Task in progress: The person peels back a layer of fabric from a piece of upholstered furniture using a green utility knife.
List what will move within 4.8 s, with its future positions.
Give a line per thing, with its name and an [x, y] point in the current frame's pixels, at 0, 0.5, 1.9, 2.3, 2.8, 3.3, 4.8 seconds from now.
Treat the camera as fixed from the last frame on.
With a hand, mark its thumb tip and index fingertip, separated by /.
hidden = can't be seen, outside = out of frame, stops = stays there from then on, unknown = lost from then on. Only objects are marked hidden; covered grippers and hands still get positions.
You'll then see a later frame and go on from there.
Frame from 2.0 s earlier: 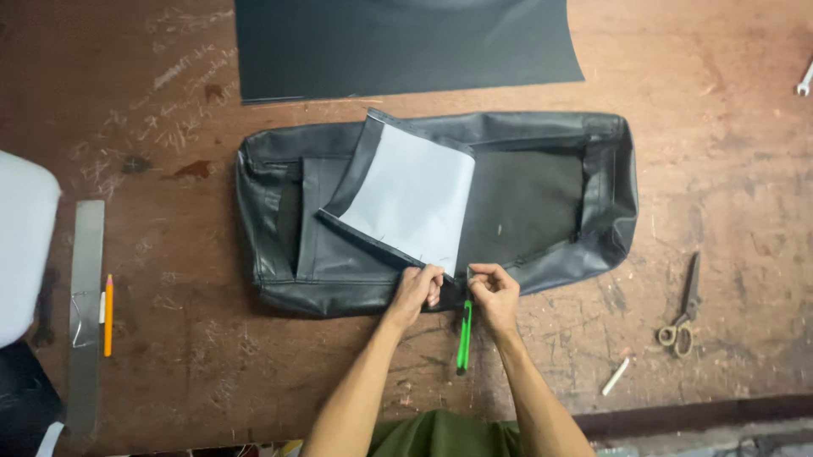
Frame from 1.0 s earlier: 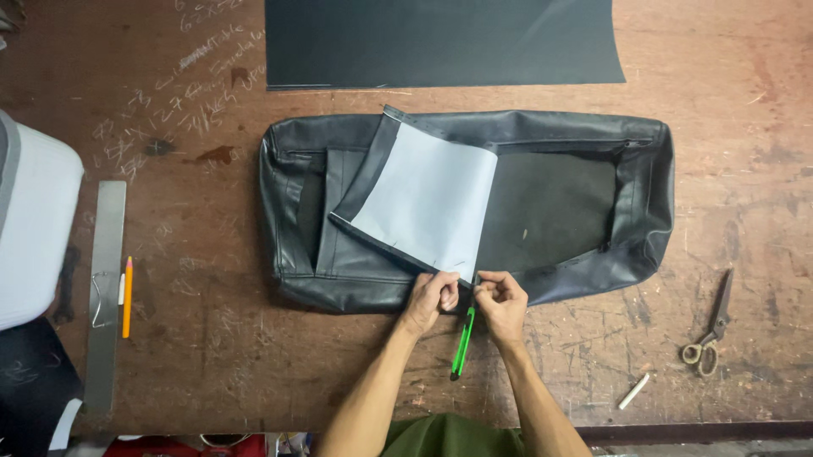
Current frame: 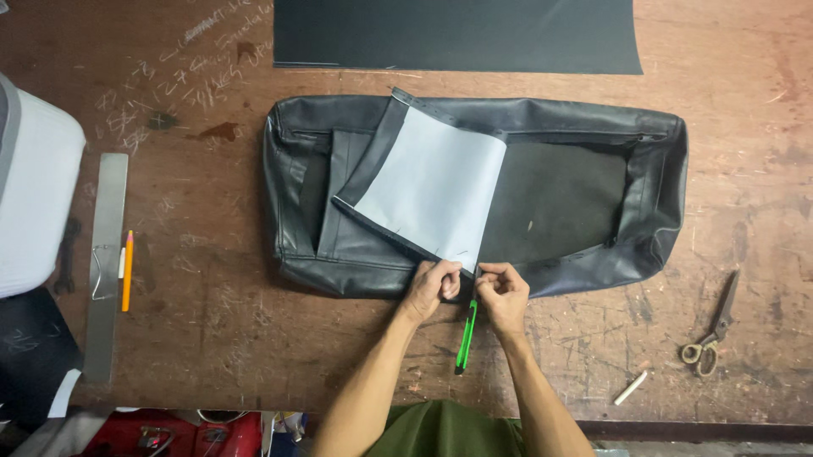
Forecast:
left hand: [456, 263]/[445, 284] [454, 262]/[445, 284] [465, 271]/[462, 280] [464, 271]/[463, 278] [462, 274]/[460, 282] [461, 270]/[458, 279] [449, 262]/[445, 274]

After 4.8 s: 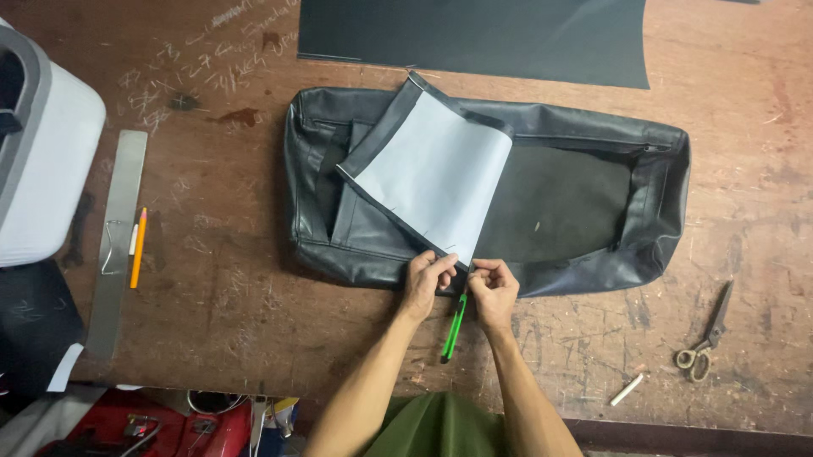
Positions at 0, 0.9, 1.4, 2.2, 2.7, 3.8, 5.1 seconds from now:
white-backed black leather flap of seat cover: [433, 170] [433, 172] [428, 171] [428, 169] [424, 169] [422, 167] [414, 157]

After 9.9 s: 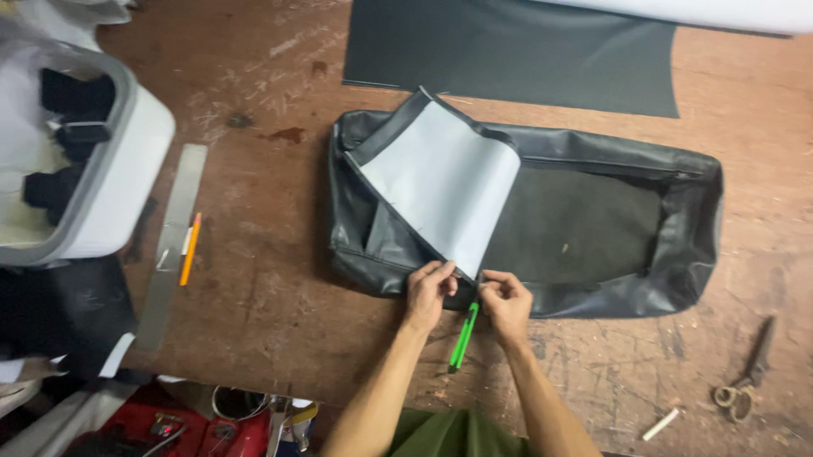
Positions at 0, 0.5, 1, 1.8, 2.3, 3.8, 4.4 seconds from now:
green utility knife: [465, 333] [474, 318] [460, 332] [461, 330] [460, 325] [446, 327] [446, 330]
white-backed black leather flap of seat cover: [438, 175] [433, 178] [432, 173] [429, 173] [422, 171] [415, 167] [415, 168]
left hand: [450, 264]/[452, 272] [466, 274]/[460, 275] [456, 264]/[455, 273] [453, 263]/[453, 273] [443, 262]/[444, 271] [427, 255]/[427, 261] [428, 256]/[427, 265]
right hand: [483, 284]/[484, 274] [494, 279]/[496, 268] [474, 284]/[476, 273] [473, 281]/[475, 271] [476, 280]/[477, 268] [457, 282]/[459, 269] [456, 284]/[457, 271]

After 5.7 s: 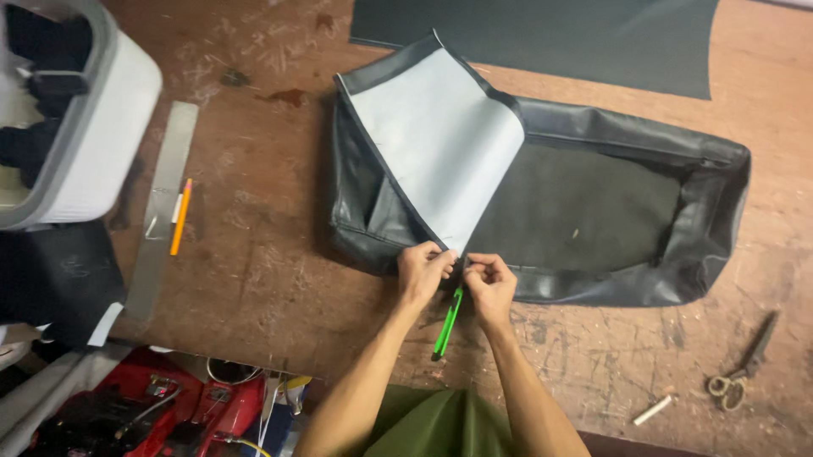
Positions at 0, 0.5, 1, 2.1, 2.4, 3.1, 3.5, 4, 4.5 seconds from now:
green utility knife: [450, 320] [449, 319] [451, 316] [444, 310] [445, 316] [436, 314] [437, 310] [432, 314] [436, 308]
white-backed black leather flap of seat cover: [432, 136] [434, 133] [432, 135] [430, 130] [420, 130] [428, 128] [416, 130] [424, 128] [426, 129]
left hand: [454, 251]/[451, 258] [457, 253]/[454, 260] [445, 248]/[443, 257] [442, 247]/[440, 254] [435, 245]/[432, 254] [438, 248]/[436, 254] [425, 244]/[423, 253] stops
right hand: [468, 270]/[472, 259] [465, 269]/[468, 257] [466, 267]/[469, 255] [463, 261]/[466, 250] [461, 266]/[464, 253] [455, 263]/[458, 251] stops

